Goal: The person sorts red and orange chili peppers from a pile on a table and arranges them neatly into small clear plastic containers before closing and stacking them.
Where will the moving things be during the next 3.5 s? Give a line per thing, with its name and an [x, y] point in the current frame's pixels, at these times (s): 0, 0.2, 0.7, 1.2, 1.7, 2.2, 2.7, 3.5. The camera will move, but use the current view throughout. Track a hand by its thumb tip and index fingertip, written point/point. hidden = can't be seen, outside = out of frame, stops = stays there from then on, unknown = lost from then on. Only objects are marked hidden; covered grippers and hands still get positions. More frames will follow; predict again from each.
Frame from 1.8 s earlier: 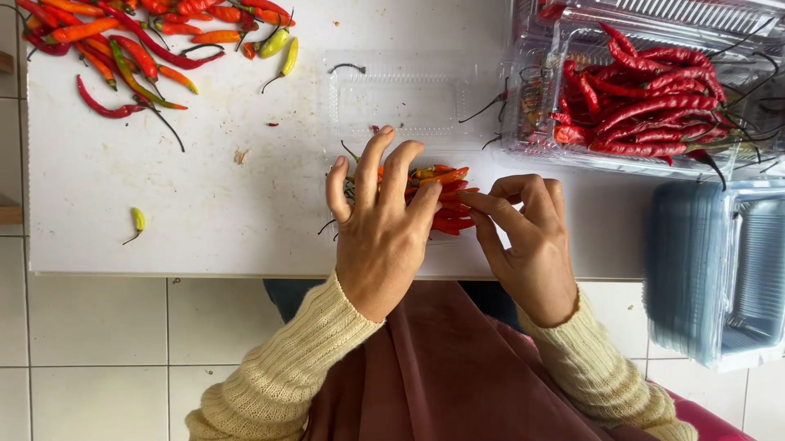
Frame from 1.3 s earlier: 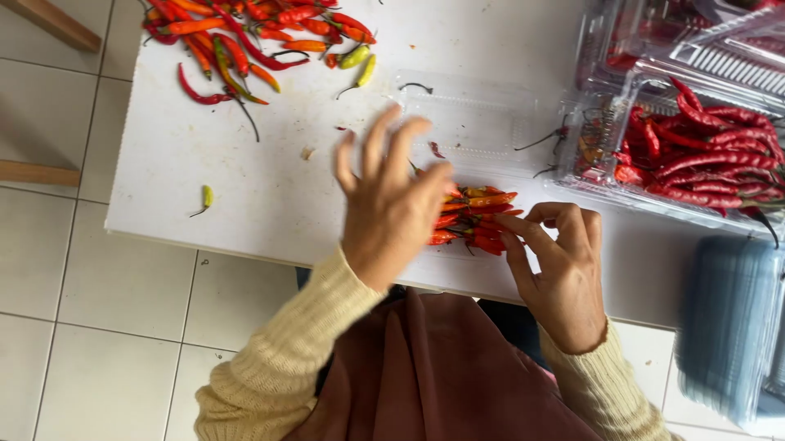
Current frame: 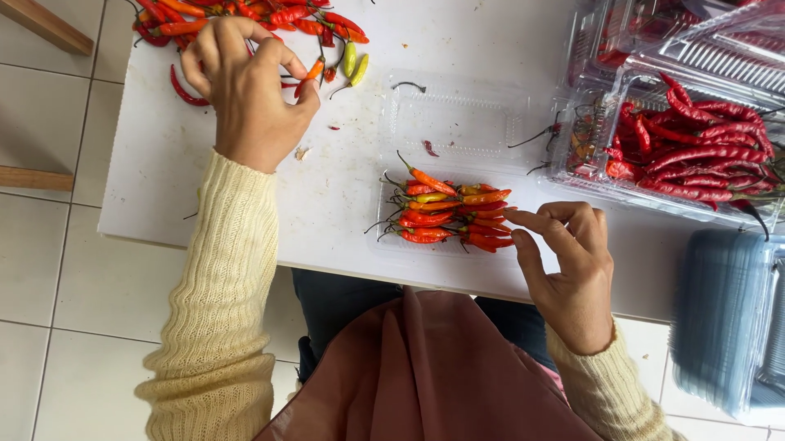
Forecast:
short orange chili pepper: [313, 72] [377, 126] [499, 219] [485, 195] stops
orange-red chili pepper: [345, 22] [345, 22] [345, 22] [345, 22] [345, 22] [345, 22] [345, 22] [385, 125]
left hand: [305, 85]/[297, 86] [368, 137]/[356, 139] [475, 228]/[481, 217] [468, 208]/[479, 194] [478, 214]/[478, 201] [303, 39]/[306, 29] [334, 41]/[323, 20] [359, 147]/[354, 143]
right hand: [520, 229]/[511, 212] [518, 232]/[509, 214] [506, 221]/[508, 208] [504, 207]/[502, 188] [505, 209]/[501, 189] [523, 222]/[513, 205] [528, 223]/[517, 210] [540, 227]/[529, 213]

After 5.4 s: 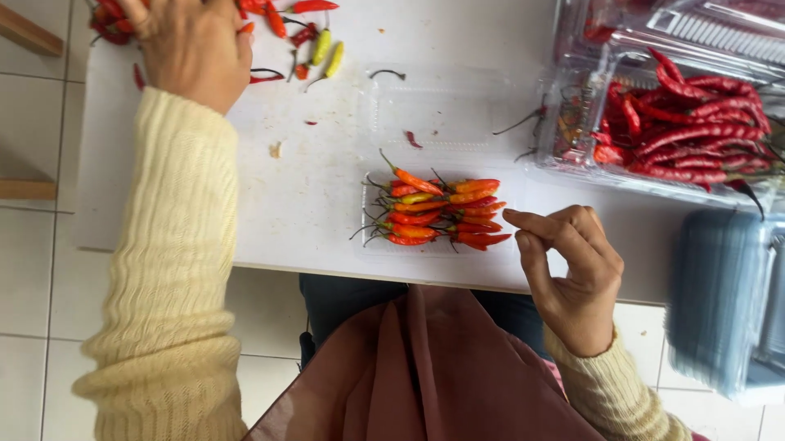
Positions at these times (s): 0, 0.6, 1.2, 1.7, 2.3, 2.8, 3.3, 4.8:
small red chili pepper: [245, 28] [356, 131] [473, 239] [480, 231] [480, 231] [480, 231] hidden hidden
stubby red chili pepper: hidden [279, 30] [279, 30] [279, 30] [275, 21] [422, 149] [492, 207] hidden
bright red chili pepper: [313, 6] [313, 6] [313, 6] [313, 6] [313, 6] [313, 6] [313, 6] [481, 223]
left hand: [235, 37]/[230, 38] [486, 223]/[482, 235] [470, 236]/[466, 234] [322, 125]/[320, 123] [277, 38]/[257, 38] [403, 163]/[388, 169] [476, 209]/[475, 207] [467, 224]/[459, 222]
right hand: [525, 230]/[513, 218] [533, 229]/[521, 216] [490, 242]/[485, 222] [510, 237]/[504, 220] [519, 235]/[509, 219] [533, 222]/[522, 206] [506, 221]/[500, 196] [532, 222]/[524, 205]

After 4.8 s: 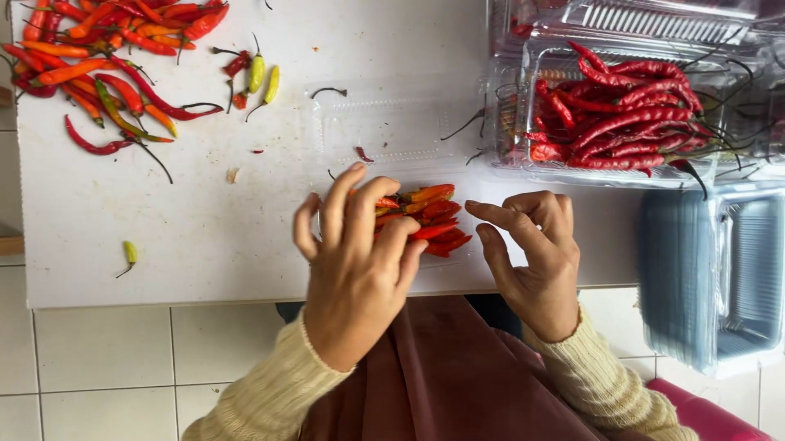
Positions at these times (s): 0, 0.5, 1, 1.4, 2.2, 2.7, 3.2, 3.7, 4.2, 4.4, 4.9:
bright red chili pepper: [433, 230] [437, 224] [437, 209] [437, 209] [437, 209] hidden hidden hidden hidden hidden hidden
plump red chili pepper: hidden hidden hidden hidden [98, 34] [377, 233] [350, 235] [356, 235] [363, 236] stops
left hand: [419, 234]/[408, 234] [424, 228]/[421, 225] [330, 182]/[313, 180] [116, 68]/[118, 74] [149, 34]/[128, 30] [380, 240]/[373, 222] [339, 245]/[337, 240] [339, 239]/[337, 237] [343, 222]/[349, 212] [348, 207]/[353, 200] [352, 212]/[358, 206]
right hand: [486, 221]/[474, 206] [451, 228]/[449, 217] [457, 229]/[451, 215] [460, 228]/[452, 218] [467, 223]/[456, 215] [395, 244]/[392, 215] [372, 231]/[371, 217] [460, 226]/[450, 212] [482, 238]/[464, 221] [486, 244]/[468, 230] [438, 225]/[439, 216]

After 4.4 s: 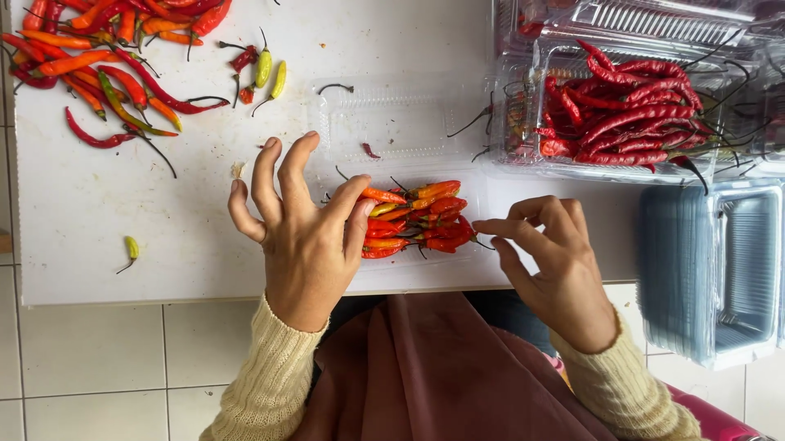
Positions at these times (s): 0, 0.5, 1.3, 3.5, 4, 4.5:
small red chili pepper: hidden hidden hidden [214, 10] [442, 232] [432, 213]
left hand: [360, 198]/[365, 191] [366, 203]/[371, 197] [300, 140]/[303, 132] [211, 13]/outside [428, 237]/[427, 232] [406, 233]/[405, 214]
right hand: [496, 236]/[479, 222] [449, 217]/[450, 208] [478, 225]/[472, 217] [487, 240]/[476, 231] [445, 246]/[451, 235] [451, 211]/[457, 202]

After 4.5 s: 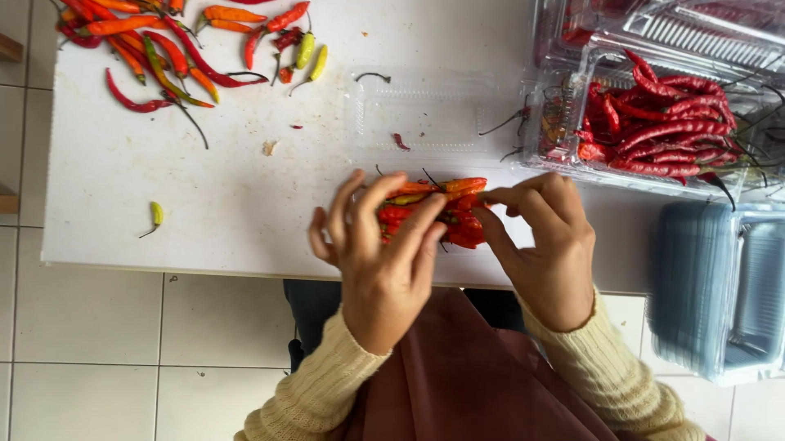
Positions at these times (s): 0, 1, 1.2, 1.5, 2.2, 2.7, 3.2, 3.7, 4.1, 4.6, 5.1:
curved red chili pepper: [251, 48] [251, 48] [251, 48] [251, 48] [316, 59] [476, 179] [467, 182] stops
long orange chili pepper: [233, 15] [233, 15] [233, 15] [233, 15] [233, 15] [233, 15] [233, 15] [238, 20] [422, 158] [478, 207] [470, 208]
left hand: [437, 220]/[439, 201] [408, 213]/[404, 188] [299, 162]/[297, 147] [222, 69]/[214, 73] [303, 77]/[287, 84] [470, 179]/[454, 186] [189, 25]/[192, 24] [223, 39]/[213, 16] [387, 175]/[390, 165] [456, 201]/[458, 206] [358, 172]/[364, 164]
right hand: [481, 204]/[488, 195] [494, 211]/[485, 197] [515, 220]/[503, 208] [506, 235]/[495, 226] [516, 227]/[504, 215] [534, 223]/[520, 211] [521, 225]/[509, 218] [524, 229]/[512, 222] [532, 223]/[519, 214] [518, 223]/[505, 207] [520, 214]/[515, 215]

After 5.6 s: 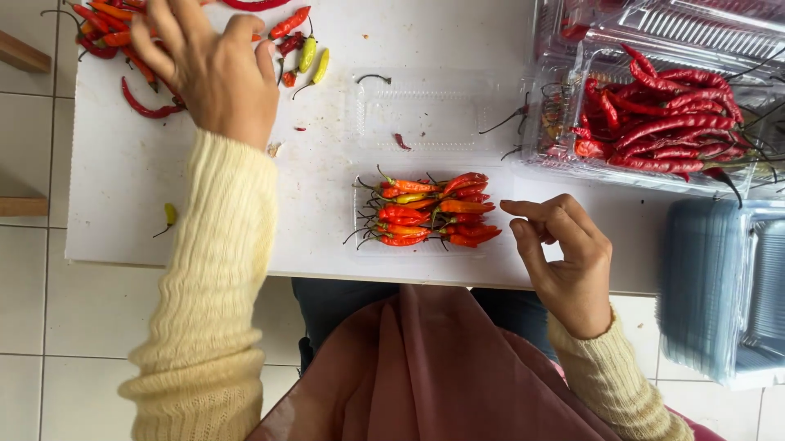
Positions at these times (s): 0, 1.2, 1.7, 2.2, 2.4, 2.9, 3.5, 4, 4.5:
clear plastic clamshell container: [423, 187] [423, 187] [407, 200] [398, 230] [400, 246] [395, 247] [396, 245] [540, 200] outside
left hand: [268, 45]/[255, 34] [379, 194]/[368, 174] [336, 212]/[314, 172] [296, 218]/[279, 176] [253, 234]/[269, 183] [331, 273]/[299, 228] [333, 286]/[325, 263] [419, 263]/[394, 187] outside
right hand: [519, 221]/[508, 211] [521, 220]/[520, 193] [496, 229]/[502, 209] [479, 227]/[495, 180] [484, 236]/[503, 183] [491, 267]/[515, 225] [478, 261]/[490, 219] [724, 301]/[761, 223] outside

